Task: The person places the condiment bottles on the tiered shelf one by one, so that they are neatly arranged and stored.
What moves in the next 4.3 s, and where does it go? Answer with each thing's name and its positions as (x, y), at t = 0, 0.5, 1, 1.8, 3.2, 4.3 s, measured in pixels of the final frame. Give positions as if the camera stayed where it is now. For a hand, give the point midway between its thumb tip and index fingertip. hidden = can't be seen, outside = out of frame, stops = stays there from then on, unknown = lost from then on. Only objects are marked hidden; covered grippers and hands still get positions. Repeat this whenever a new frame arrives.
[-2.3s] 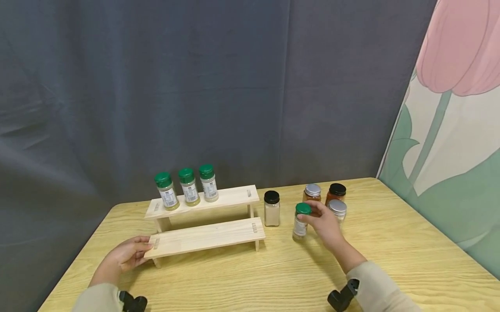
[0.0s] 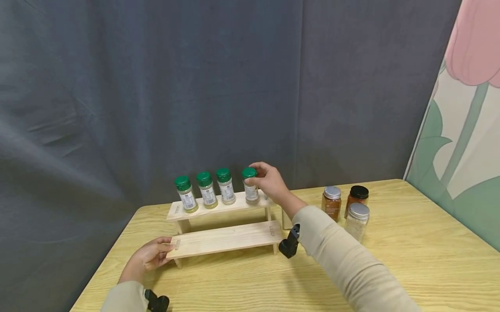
right hand: (252, 174) (252, 172) (255, 173) (278, 179) (335, 194) (371, 205)

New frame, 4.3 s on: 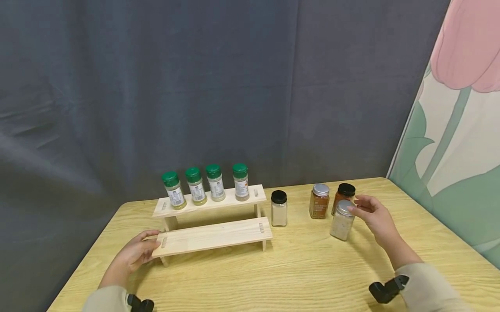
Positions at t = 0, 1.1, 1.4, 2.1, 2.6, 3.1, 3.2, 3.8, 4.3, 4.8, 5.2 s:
silver-lidded jar of pale powder: (343, 220) (343, 221) (344, 220) (320, 223) (300, 229) (280, 229) (274, 229) (243, 226) (228, 227) (200, 227) (190, 222)
right hand: (358, 202) (350, 209) (350, 207) (326, 210) (305, 216) (285, 215) (279, 215) (248, 213) (232, 215) (201, 215) (190, 212)

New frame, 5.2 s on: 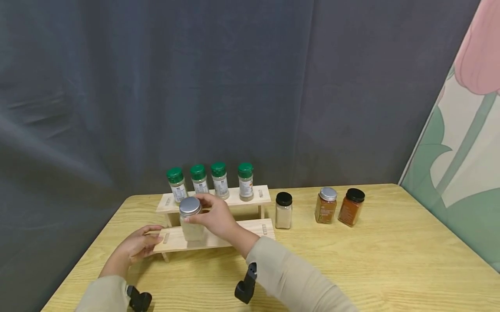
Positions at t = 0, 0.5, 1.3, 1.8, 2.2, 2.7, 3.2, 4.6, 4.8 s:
silver-lidded jar of pale powder: (192, 220) (184, 224) (178, 224) stops
right hand: (192, 210) (184, 213) (178, 215) (177, 214) (186, 209) (210, 205) (231, 207) (321, 203) (333, 205)

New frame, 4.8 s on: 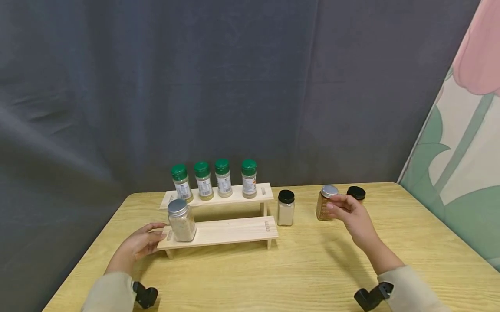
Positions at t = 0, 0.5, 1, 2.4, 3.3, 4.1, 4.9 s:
black-lidded jar of red spice: (355, 194) (355, 194) (355, 194) (354, 204) (360, 200) (364, 201) (324, 208)
right hand: (335, 202) (359, 199) (372, 195) (363, 195) (369, 190) (368, 192) (323, 199)

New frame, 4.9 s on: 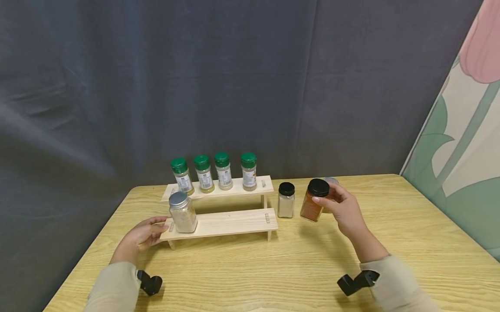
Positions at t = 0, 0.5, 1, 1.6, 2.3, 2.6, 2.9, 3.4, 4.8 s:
black-lidded jar of red spice: (314, 200) (290, 204) (263, 206) (243, 209) (223, 211) (218, 211) (211, 212) stops
right hand: (322, 192) (297, 195) (270, 198) (247, 201) (226, 202) (221, 202) (214, 204) (211, 203) (226, 197)

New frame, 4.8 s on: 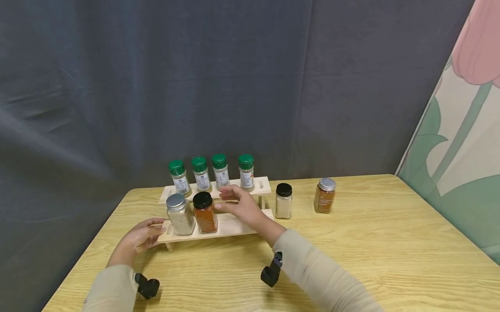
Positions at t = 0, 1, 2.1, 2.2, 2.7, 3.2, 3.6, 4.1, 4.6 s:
right hand: (224, 198) (277, 198) (338, 188) (340, 187) (344, 184) (333, 185) (331, 187) stops

